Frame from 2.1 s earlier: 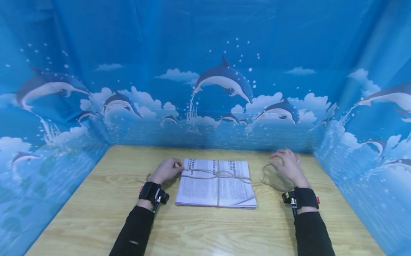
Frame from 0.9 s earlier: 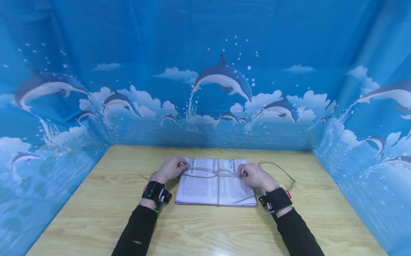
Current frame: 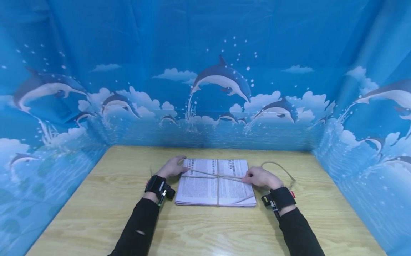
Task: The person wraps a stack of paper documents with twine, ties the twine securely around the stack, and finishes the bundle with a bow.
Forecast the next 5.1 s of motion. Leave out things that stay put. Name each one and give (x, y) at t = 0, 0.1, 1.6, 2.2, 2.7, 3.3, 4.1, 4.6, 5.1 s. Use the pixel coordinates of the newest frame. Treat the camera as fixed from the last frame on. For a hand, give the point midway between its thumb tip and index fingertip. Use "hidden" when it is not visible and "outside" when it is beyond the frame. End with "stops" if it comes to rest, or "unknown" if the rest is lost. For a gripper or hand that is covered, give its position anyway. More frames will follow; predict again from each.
stack of printed papers: (216, 182) (217, 183) (213, 187) (212, 184) (212, 184) (219, 188) stops
left hand: (186, 162) (186, 163) (172, 184) (185, 176) (189, 174) (189, 182) (189, 177) (188, 178) (181, 178)

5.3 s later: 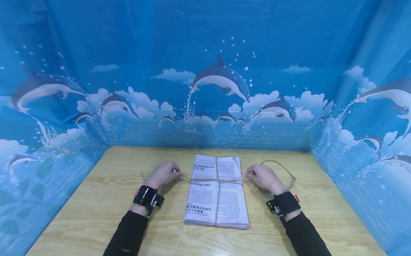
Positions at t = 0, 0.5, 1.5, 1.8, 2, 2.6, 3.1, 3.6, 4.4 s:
left hand: (181, 176) (191, 162) (212, 159) (217, 165) (218, 163) (215, 166) (213, 172) (213, 163) (208, 152)
right hand: (244, 175) (236, 160) (217, 162) (220, 164) (219, 164) (219, 161) (219, 159) (219, 159) (230, 155)

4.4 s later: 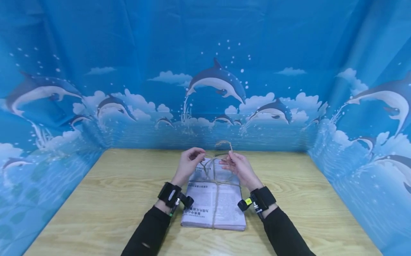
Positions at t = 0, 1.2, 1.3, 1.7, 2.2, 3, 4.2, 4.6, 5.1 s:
left hand: (205, 154) (164, 141) (165, 146) (159, 157) (150, 175) (188, 176) (193, 174) (193, 175) (191, 178)
right hand: (227, 156) (250, 150) (250, 150) (250, 151) (255, 163) (230, 177) (235, 176) stops

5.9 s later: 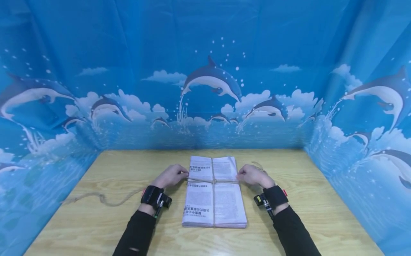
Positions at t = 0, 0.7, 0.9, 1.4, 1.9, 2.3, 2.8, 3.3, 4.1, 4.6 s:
left hand: (188, 176) (183, 161) (187, 157) (203, 161) (200, 159) (200, 156) (195, 152) (195, 150) (206, 154) (206, 160)
right hand: (237, 179) (236, 168) (236, 168) (232, 165) (232, 163) (228, 159) (232, 154) (232, 151) (234, 150) (230, 147)

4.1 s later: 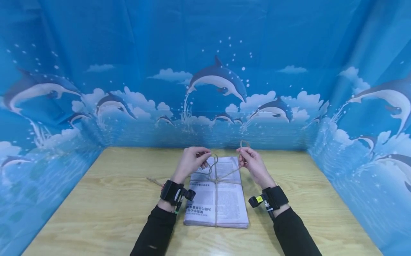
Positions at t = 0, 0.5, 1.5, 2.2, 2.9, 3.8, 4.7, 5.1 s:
left hand: (210, 153) (210, 159) (209, 158) (208, 158) (205, 165) (200, 166) (223, 182) (215, 163)
right hand: (237, 151) (234, 147) (209, 156) (212, 157) (216, 154) stops

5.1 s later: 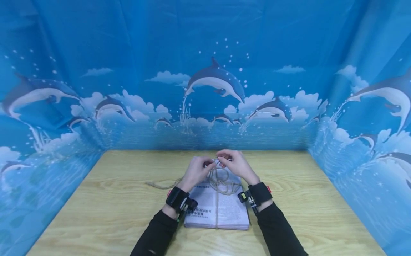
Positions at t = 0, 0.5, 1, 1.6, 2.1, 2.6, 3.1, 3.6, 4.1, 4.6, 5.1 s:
right hand: (217, 157) (219, 194) (215, 192) (239, 183) (222, 193) (216, 187) (228, 178) (218, 186) (217, 182) (218, 178) (217, 179)

